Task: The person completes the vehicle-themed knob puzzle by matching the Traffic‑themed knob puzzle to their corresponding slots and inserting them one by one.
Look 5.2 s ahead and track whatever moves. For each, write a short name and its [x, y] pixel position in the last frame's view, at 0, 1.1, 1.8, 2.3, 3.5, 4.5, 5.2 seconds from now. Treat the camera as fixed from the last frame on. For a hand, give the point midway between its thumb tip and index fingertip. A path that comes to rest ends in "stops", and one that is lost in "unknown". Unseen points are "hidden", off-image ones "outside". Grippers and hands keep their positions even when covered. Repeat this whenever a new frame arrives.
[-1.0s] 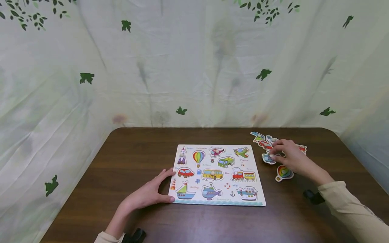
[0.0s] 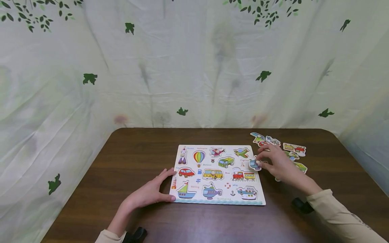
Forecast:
blue submarine puzzle piece: [255, 165] [240, 174] [228, 184] [218, 189] [209, 192] stops
right hand: [251, 163] [236, 175] [224, 183] [215, 188] [205, 192] [220, 183] [239, 180]

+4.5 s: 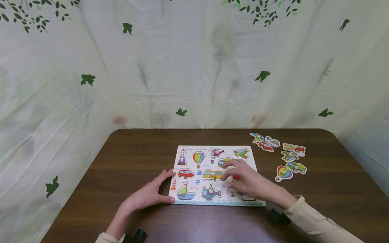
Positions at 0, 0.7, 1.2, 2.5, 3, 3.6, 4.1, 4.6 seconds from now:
rainbow hot-air balloon puzzle piece: [284, 173] [284, 173] hidden [283, 172] [283, 173] [281, 174] [274, 171] [262, 168]
right hand: [220, 184] [239, 180] [252, 176] [277, 172] [277, 174] [276, 174] [269, 172] [257, 170]

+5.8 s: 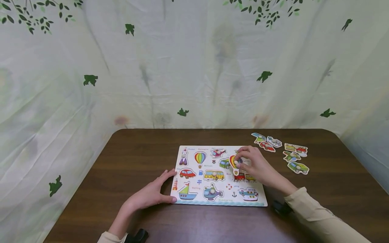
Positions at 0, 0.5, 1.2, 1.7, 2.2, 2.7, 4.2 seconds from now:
rainbow hot-air balloon puzzle piece: [235, 163] [226, 162] [213, 158] [206, 157] [201, 158] stops
right hand: [230, 164] [220, 163] [207, 158] [200, 157] [196, 156] stops

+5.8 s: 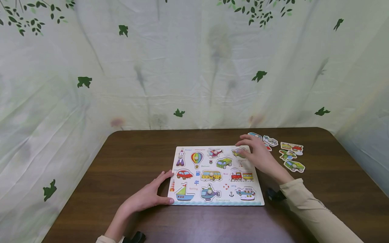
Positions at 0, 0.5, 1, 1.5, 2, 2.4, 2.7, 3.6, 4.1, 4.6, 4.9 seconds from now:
green airplane puzzle piece: [288, 155] [288, 155] [288, 155] [288, 155] [286, 154] [285, 155] [284, 155] [285, 154] [285, 154] [280, 152] [276, 151]
right hand: [231, 149] [250, 149] [269, 152] [279, 151] [282, 154] [280, 155] [279, 155] [279, 154] [278, 154] [274, 153] [270, 152]

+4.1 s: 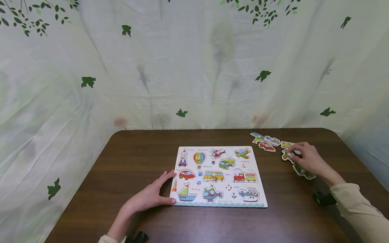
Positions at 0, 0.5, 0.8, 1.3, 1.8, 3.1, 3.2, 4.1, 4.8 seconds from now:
green airplane puzzle piece: [289, 155] [283, 153] [279, 152] [269, 149] [260, 148] [243, 152] stops
right hand: [282, 155] [277, 154] [273, 153] [263, 151] [256, 149] [239, 151] [238, 151] [237, 154] [240, 149]

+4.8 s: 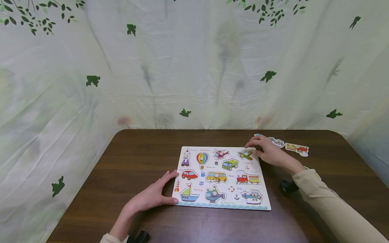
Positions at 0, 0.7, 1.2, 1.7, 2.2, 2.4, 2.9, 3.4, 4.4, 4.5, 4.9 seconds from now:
green truck puzzle piece: [310, 174] [310, 174] [310, 174] [310, 174] [310, 174] [310, 174] [310, 174] [308, 174] [307, 175] [306, 174] [302, 170]
right hand: [244, 150] [260, 155] [278, 160] [297, 164] [306, 164] [304, 167] [302, 172] [302, 175] [300, 177] [299, 176] [294, 172]

